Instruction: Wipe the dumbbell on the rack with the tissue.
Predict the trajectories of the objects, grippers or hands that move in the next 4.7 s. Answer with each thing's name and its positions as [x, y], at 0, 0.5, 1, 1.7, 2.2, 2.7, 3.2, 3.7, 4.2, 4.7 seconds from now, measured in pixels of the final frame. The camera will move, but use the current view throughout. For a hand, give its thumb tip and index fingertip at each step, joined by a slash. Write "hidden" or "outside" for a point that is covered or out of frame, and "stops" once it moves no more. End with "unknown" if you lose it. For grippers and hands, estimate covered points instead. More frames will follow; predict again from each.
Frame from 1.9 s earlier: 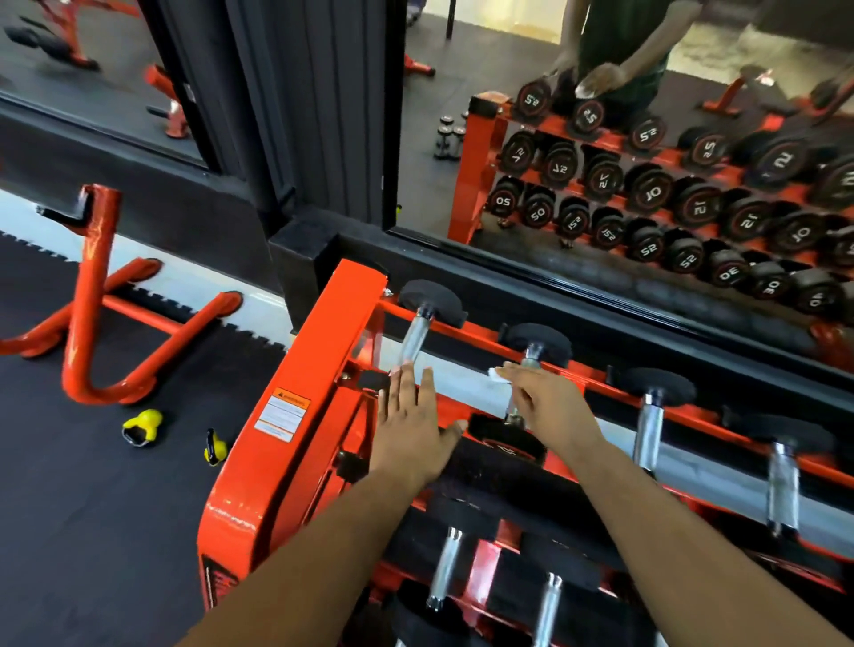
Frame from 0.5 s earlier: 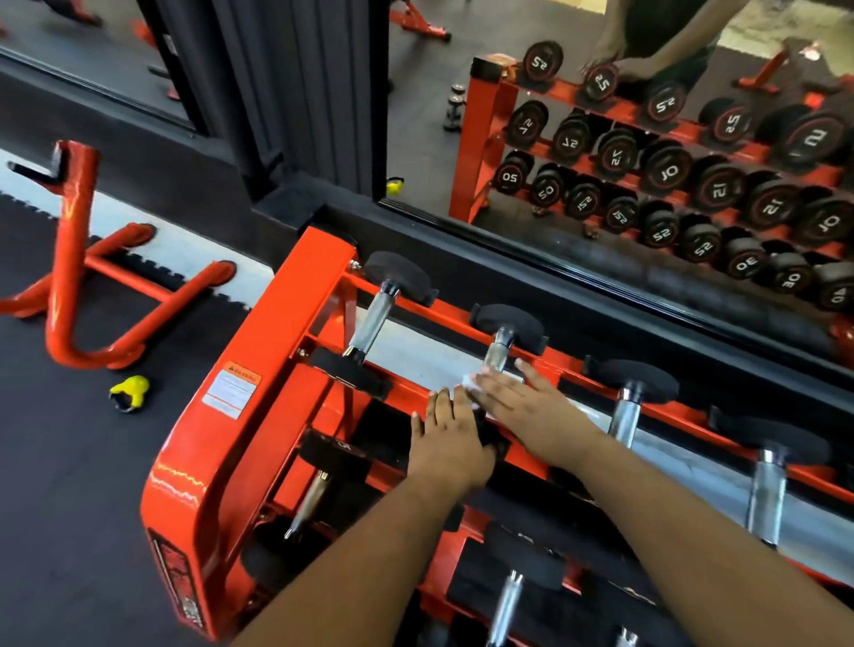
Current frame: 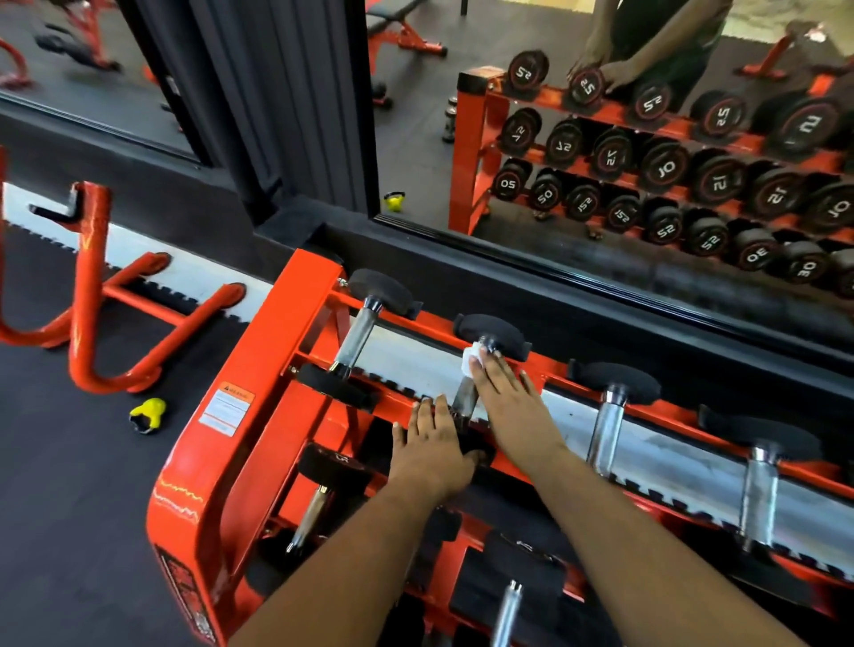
white tissue: [471, 359] [475, 373] [479, 388] [490, 374] [491, 375] [486, 381] [479, 408] [488, 375] [488, 374] [478, 390]
right hand: [496, 405]/[476, 355] [472, 421]/[480, 381] [465, 393]/[475, 373] [470, 381]/[467, 380] [480, 352]/[475, 358] [471, 356]/[465, 364] [464, 386]/[458, 391] [476, 385]/[468, 375] [471, 380]/[465, 376] [470, 401]/[456, 398]

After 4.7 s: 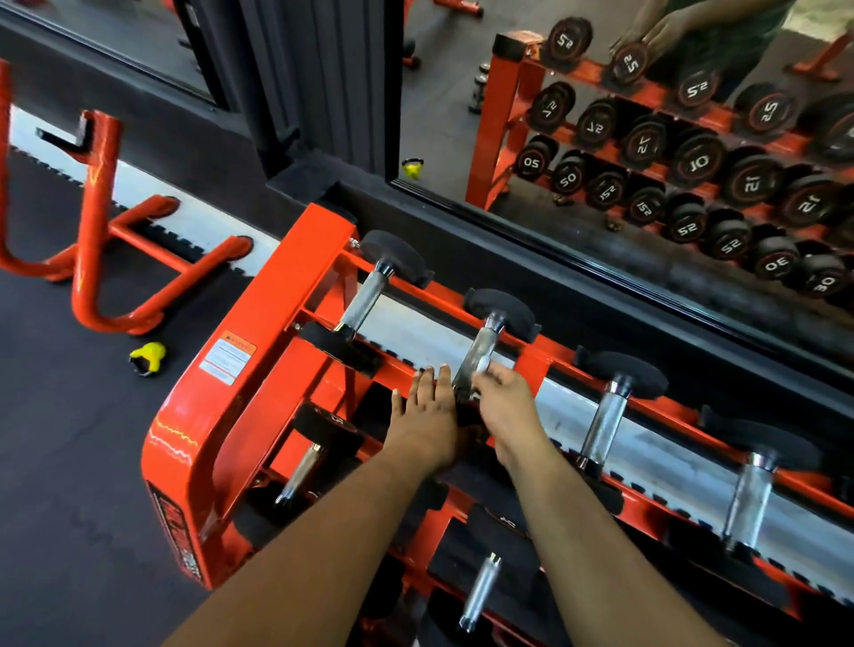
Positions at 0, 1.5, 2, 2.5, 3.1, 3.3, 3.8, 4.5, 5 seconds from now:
white tissue: [483, 365] [469, 349] [468, 355] [458, 365] [478, 398] [524, 402] [599, 450] [587, 444] [600, 427]
left hand: [472, 421]/[439, 361] [471, 421]/[439, 360] [477, 420]/[439, 358] [473, 420]/[439, 359] [479, 420]/[441, 360] [484, 421]/[439, 360] [627, 499]/[558, 432] stops
right hand: [474, 376]/[460, 371] [487, 383]/[457, 360] [504, 394]/[466, 357] [473, 384]/[458, 371] [509, 416]/[480, 402] [549, 419]/[519, 394] [629, 475]/[586, 449] [625, 488]/[584, 450] [644, 452]/[593, 424]

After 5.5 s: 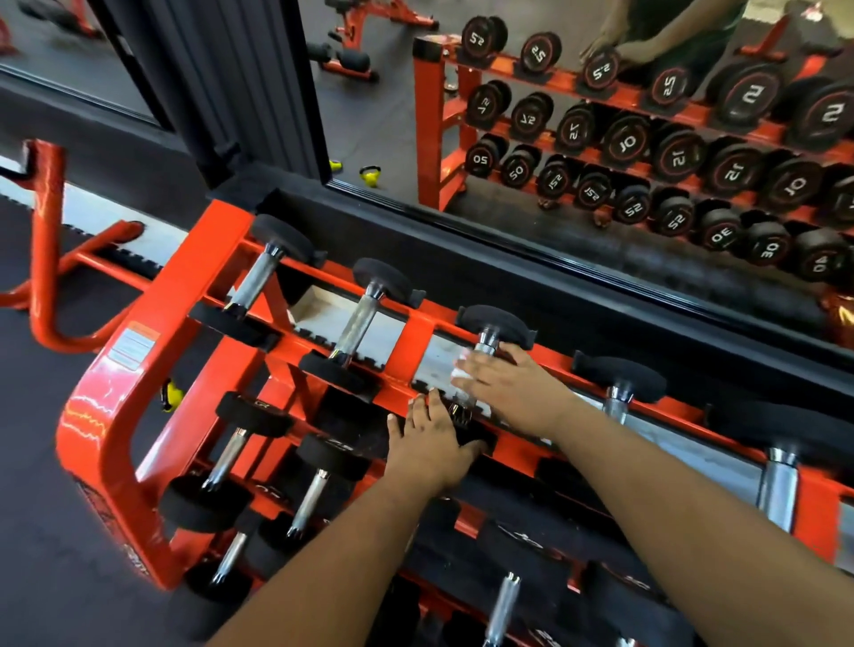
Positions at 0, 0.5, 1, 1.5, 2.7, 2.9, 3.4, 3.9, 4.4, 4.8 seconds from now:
white tissue: [462, 370] [471, 354] [462, 396] [470, 363] [481, 378] [484, 354] [490, 354] [482, 388] [492, 368] [466, 368]
right hand: [494, 394]/[456, 375] [498, 394]/[469, 353] [499, 434]/[457, 404] [490, 418]/[476, 352] [473, 388]/[461, 380] [473, 335]/[473, 338] [476, 330]/[471, 342] [459, 368]/[457, 376] [488, 344]/[473, 354] [479, 347]/[463, 356]

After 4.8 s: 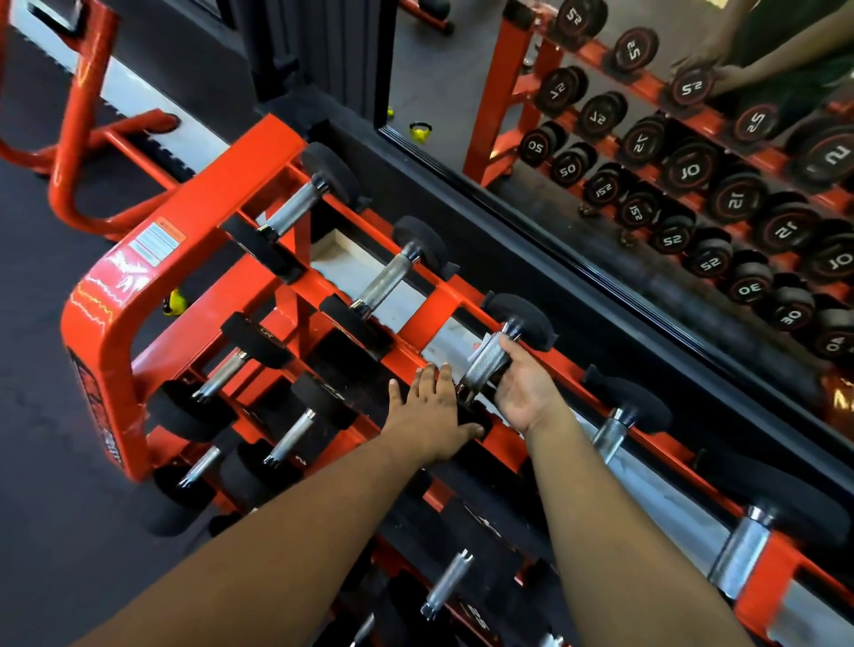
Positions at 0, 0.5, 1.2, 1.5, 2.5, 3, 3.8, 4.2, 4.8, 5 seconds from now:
white tissue: [483, 352] [494, 373] [500, 363] [495, 329] [514, 414] [651, 581] [704, 616] [647, 505] [590, 457] [580, 467]
left hand: [482, 420]/[442, 358] [482, 422]/[442, 358] [478, 419]/[442, 358] [481, 420]/[443, 358] [486, 425]/[444, 361] [548, 572]/[492, 474] outside/[561, 533] [626, 566]/[569, 472] [599, 521]/[549, 447] [595, 520]/[549, 449]
right hand: [502, 335]/[483, 339] [498, 342]/[480, 352] [503, 396]/[490, 358] [503, 367]/[485, 327] [530, 434]/[511, 405] [654, 592]/[649, 562] [713, 633]/[705, 591] [665, 537]/[647, 497] [616, 485]/[587, 443] [610, 508]/[573, 468]

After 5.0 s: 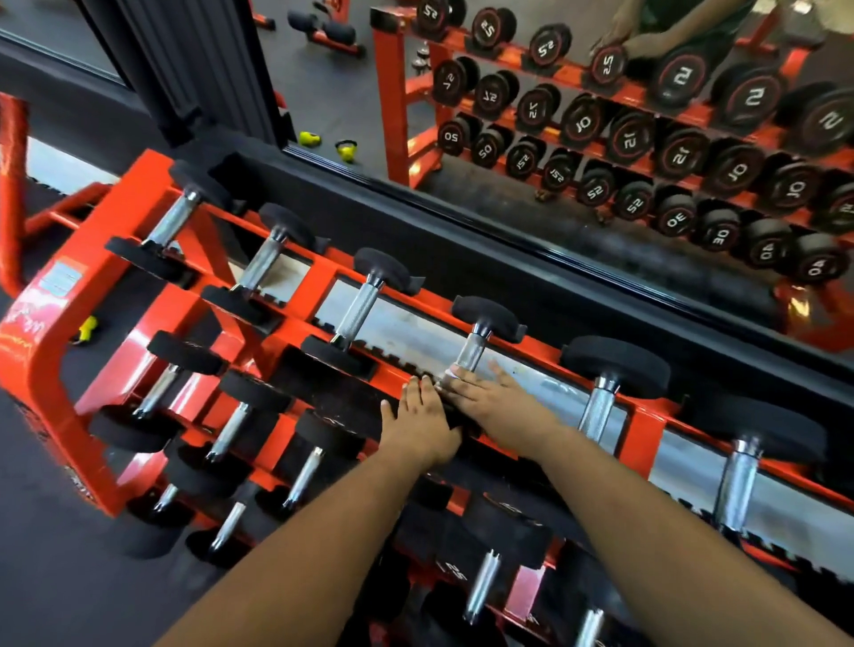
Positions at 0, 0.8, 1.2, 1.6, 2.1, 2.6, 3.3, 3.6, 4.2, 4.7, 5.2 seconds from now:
white tissue: [447, 380] [457, 366] [468, 346] [478, 347] [483, 346] [487, 353] [481, 373] [476, 376] [453, 384] [468, 362] [451, 361]
right hand: [479, 410]/[439, 382] [485, 397]/[456, 353] [468, 375]/[476, 334] [465, 359]/[488, 332] [471, 350]/[467, 338] [477, 333]/[479, 337] [477, 344]/[469, 349] [464, 351]/[459, 361] [448, 372]/[444, 381] [477, 408]/[468, 353] [464, 381]/[446, 365]

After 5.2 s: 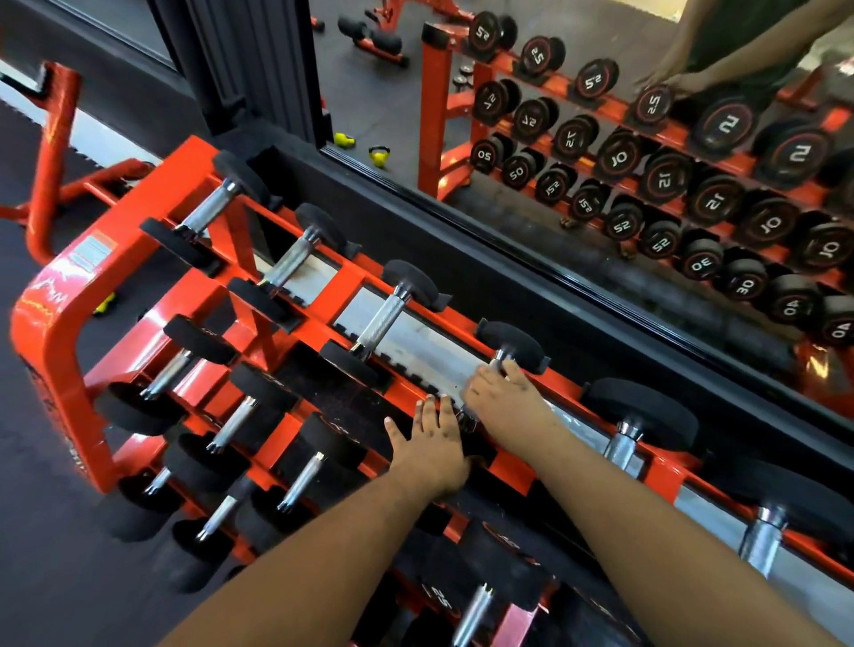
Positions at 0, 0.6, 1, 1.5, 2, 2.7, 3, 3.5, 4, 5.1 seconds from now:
white tissue: [471, 386] [468, 396] [483, 372] [481, 371] [471, 404] [496, 401] [507, 384] [478, 399] [492, 417] [593, 484]
left hand: [477, 447]/[440, 392] [479, 450]/[441, 392] [481, 450]/[441, 392] [483, 450]/[441, 392] [476, 448]/[441, 392] [480, 449]/[442, 392] [482, 449]/[444, 391] [481, 449]/[444, 393] [484, 453]/[446, 391] [642, 564]/[550, 473]
right hand: [482, 407]/[465, 389] [493, 422]/[462, 396] [491, 400]/[475, 365] [497, 412]/[482, 366] [494, 444]/[470, 410] [500, 380]/[487, 380] [501, 369]/[494, 369] [483, 380]/[471, 388] [481, 410]/[482, 410] [624, 516]/[586, 486]

